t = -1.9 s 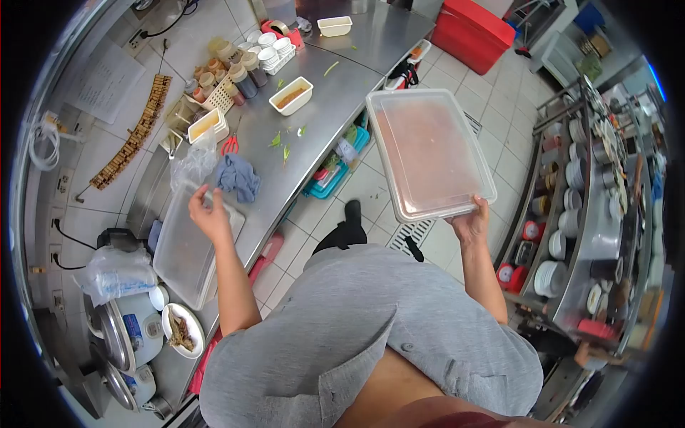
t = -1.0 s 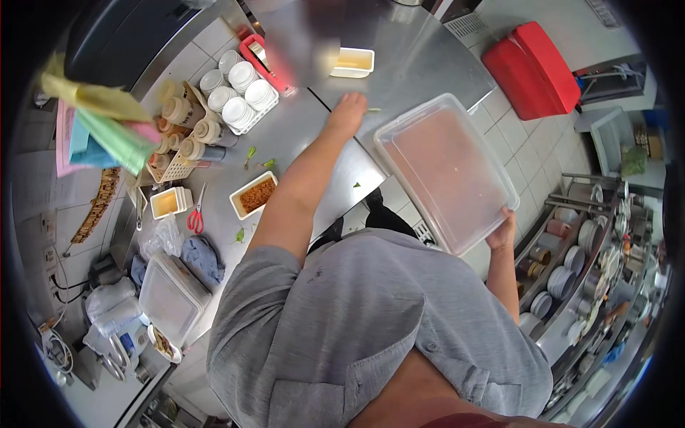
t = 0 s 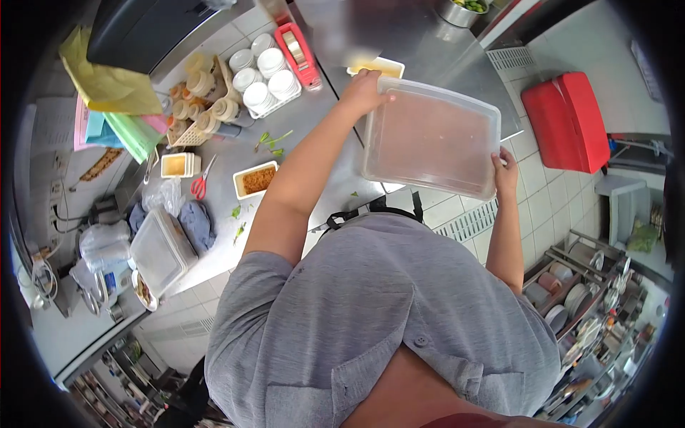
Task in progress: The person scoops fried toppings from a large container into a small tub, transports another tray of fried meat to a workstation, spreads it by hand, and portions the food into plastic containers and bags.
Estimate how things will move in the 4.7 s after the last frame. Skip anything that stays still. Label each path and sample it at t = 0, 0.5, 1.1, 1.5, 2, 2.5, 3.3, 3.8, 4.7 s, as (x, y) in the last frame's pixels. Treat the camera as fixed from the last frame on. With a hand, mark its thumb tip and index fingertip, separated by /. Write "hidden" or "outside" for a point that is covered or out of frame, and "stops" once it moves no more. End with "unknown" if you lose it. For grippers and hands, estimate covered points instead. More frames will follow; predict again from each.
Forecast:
large clear container of fried topping: (431, 142) (434, 143) (432, 141) (423, 148) (408, 138) stops
translucent container lid: (431, 139) (435, 140) (433, 138) (424, 144) (415, 147) (443, 130) (528, 106) (485, 92) (489, 96)
left hand: (393, 95)/(378, 70) (385, 102)/(373, 81) (386, 97)/(369, 85) (365, 106)/(355, 85) (351, 107)/(340, 88) (405, 88)/(394, 61) (371, 78)/(368, 71) (320, 182)/(319, 179) (198, 201)/(186, 197)
right hand: (493, 153)/(502, 146) (487, 191)/(494, 186) (484, 185)/(490, 182) (480, 188)/(486, 184) (469, 196)/(481, 191) (480, 185)/(482, 178) (536, 154)/(539, 149) (496, 146)/(500, 146) (473, 134)/(480, 126)

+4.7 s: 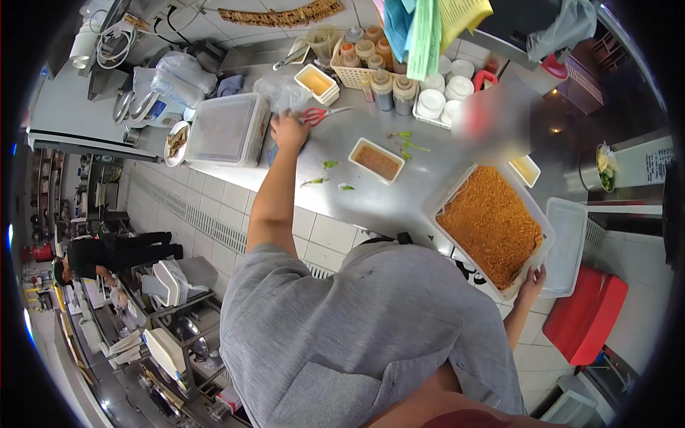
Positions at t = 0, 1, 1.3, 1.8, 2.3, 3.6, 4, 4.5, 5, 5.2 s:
small white tub of fried topping: (377, 160) (377, 160) (377, 160) (377, 160) hidden (513, 271) (523, 291) (522, 274) (503, 264) (507, 263)
clear plastic bag: hidden hidden (146, 76) (297, 100) (381, 135) (484, 197) (515, 202) (478, 205) (454, 208) (454, 210)
left hand: (309, 126)/(302, 114) (152, 95)/(144, 87) (163, 82)/(158, 73) (286, 104)/(282, 76) (372, 163)/(387, 148) (495, 210)/(501, 210) (522, 214)/(523, 213) (491, 217)/(493, 217) (461, 218)/(464, 220) (456, 219)/(465, 219)
right hand: (532, 265)/(540, 263) (422, 185)/(430, 166) (321, 156)/(318, 139) (296, 135)/(316, 124) (375, 170)/(382, 157) (489, 286)/(517, 283) (505, 295)/(519, 306) (505, 284)/(522, 288) (486, 276)/(507, 276) (489, 275)/(514, 275)

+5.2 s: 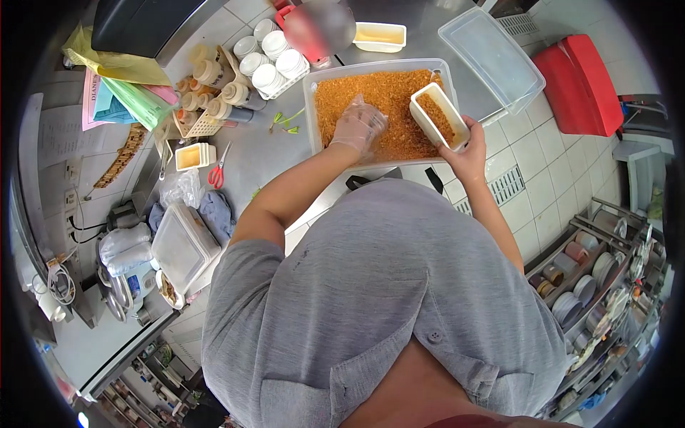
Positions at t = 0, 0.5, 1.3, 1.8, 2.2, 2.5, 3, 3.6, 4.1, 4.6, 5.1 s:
small white tub of fried topping: (440, 118) (419, 108) (384, 98) (398, 97) (403, 104) (383, 115) (375, 112) (394, 112) (444, 93) (444, 108) (412, 112)
clear plastic bag: (361, 126) (343, 112) (345, 105) (346, 135) (339, 124) (355, 113) (362, 120) (328, 107) (379, 120) (379, 128) (371, 138)
left hand: (371, 131)/(378, 123) (362, 113)/(365, 102) (361, 100)/(372, 86) (350, 143)/(351, 140) (354, 133)/(360, 120) (379, 118)/(384, 109) (382, 124)/(392, 116) (334, 105)/(335, 95) (383, 130)/(389, 116) (361, 164)/(359, 158) (403, 123)/(402, 89)
right hand: (442, 143)/(463, 119) (438, 135)/(445, 102) (397, 123)/(400, 90) (413, 122)/(422, 90) (424, 128)/(428, 94) (398, 135)/(396, 101) (390, 136)/(390, 103) (413, 139)/(415, 106) (449, 122)/(470, 97) (455, 139)/(470, 108) (418, 135)/(440, 89)

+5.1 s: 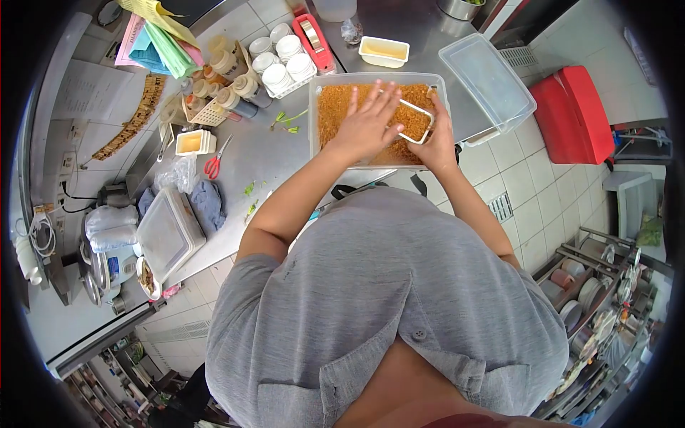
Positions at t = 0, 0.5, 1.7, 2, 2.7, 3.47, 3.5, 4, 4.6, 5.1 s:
small white tub of fried topping: (407, 120) (386, 105) (396, 103) (392, 102) (384, 119) (349, 110) (343, 113) (176, 162) (128, 164) (140, 157)
left hand: (398, 122)/(399, 91) (411, 138)/(428, 122) (364, 114)/(366, 86) (388, 133)/(396, 109) (371, 137)/(383, 94) (341, 129)/(325, 96) (337, 134)/(321, 100) (177, 181)/(157, 174) (131, 168)/(121, 179) (143, 155)/(128, 167)
right hand: (411, 137)/(434, 95) (401, 132)/(434, 88) (402, 129)/(432, 92) (396, 127)/(429, 92) (396, 138)/(410, 91) (398, 124)/(393, 105) (394, 121)/(387, 100) (359, 119)/(365, 89) (275, 151)/(271, 125) (306, 165)/(312, 145)

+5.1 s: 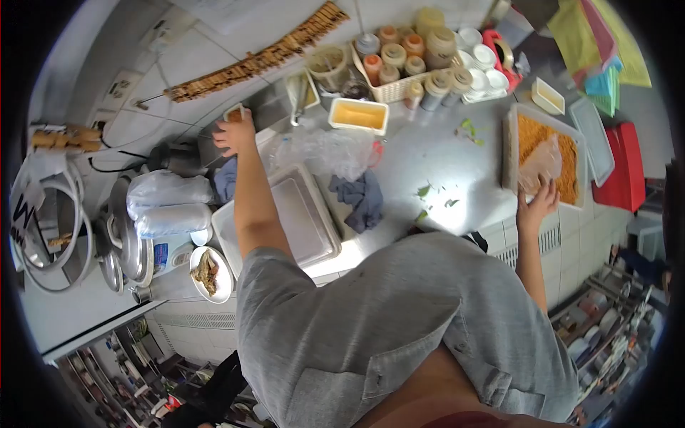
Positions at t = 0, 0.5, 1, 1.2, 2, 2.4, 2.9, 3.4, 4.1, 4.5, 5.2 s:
clear plastic bag: (541, 164) (544, 164) (545, 168) (547, 168) (540, 124) (415, 217) (336, 187) (437, 211) stops
crumpled clear plastic bag: (326, 152) (326, 152) (326, 152) (326, 152) (326, 152) (326, 152) (259, 186) (375, 141) (398, 167) (400, 164) (424, 158)
left hand: (251, 112)/(219, 123) (385, 120)/(383, 111) (394, 132)/(395, 113) (365, 123)/(371, 103) (460, 156)/(457, 103) (383, 186)/(373, 180) (245, 212)/(235, 213) (363, 173)/(367, 163) (371, 169)/(330, 153) (396, 166)/(365, 141) (367, 154)/(371, 142)
right hand: (523, 190)/(542, 176) (535, 181)/(547, 170) (565, 167)/(570, 157) (573, 175)/(580, 161) (552, 144)/(557, 135) (376, 175)/(371, 162) (326, 151)/(320, 147) (387, 180)/(361, 139) (424, 182)/(402, 160) (426, 190)/(403, 166) (454, 172)/(441, 137)

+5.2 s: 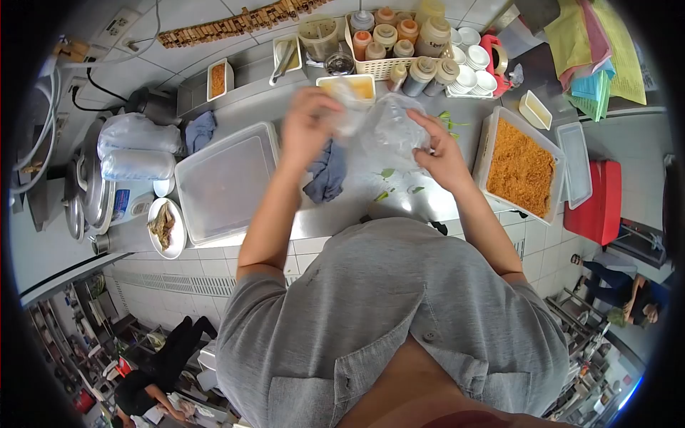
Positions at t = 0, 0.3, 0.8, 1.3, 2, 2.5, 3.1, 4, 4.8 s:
crumpled clear plastic bag: (392, 134) (376, 144) (195, 113) (193, 121) stops
empty yellow-stained white tub: (349, 89) (349, 89) (349, 89) (351, 90) (415, 128) (441, 175) (507, 198) (491, 206) (435, 140)
green vegetable stem: (459, 125) (459, 125) (459, 125) (459, 125) (459, 125) (459, 125) (459, 125) (438, 169) (340, 201)
green leaf scraps: (389, 186) (389, 186) (389, 186) (389, 186) (389, 186) (388, 195) (414, 159) (419, 181) (335, 211)
left hand: (332, 118)/(338, 106) (396, 184)/(400, 168) (192, 128)/(190, 120) (338, 102)/(338, 70) (402, 144)/(424, 110) (418, 187)/(416, 159) (418, 166)/(426, 159) (425, 197)/(436, 182) (335, 224)/(335, 221)
right hand: (418, 151)/(411, 114) (401, 166)/(386, 121) (444, 168)/(441, 141) (477, 175)/(478, 152) (474, 187)/(495, 151) (462, 176)/(458, 165) (527, 209)/(533, 197) (516, 222)/(522, 210) (444, 157)/(446, 141)

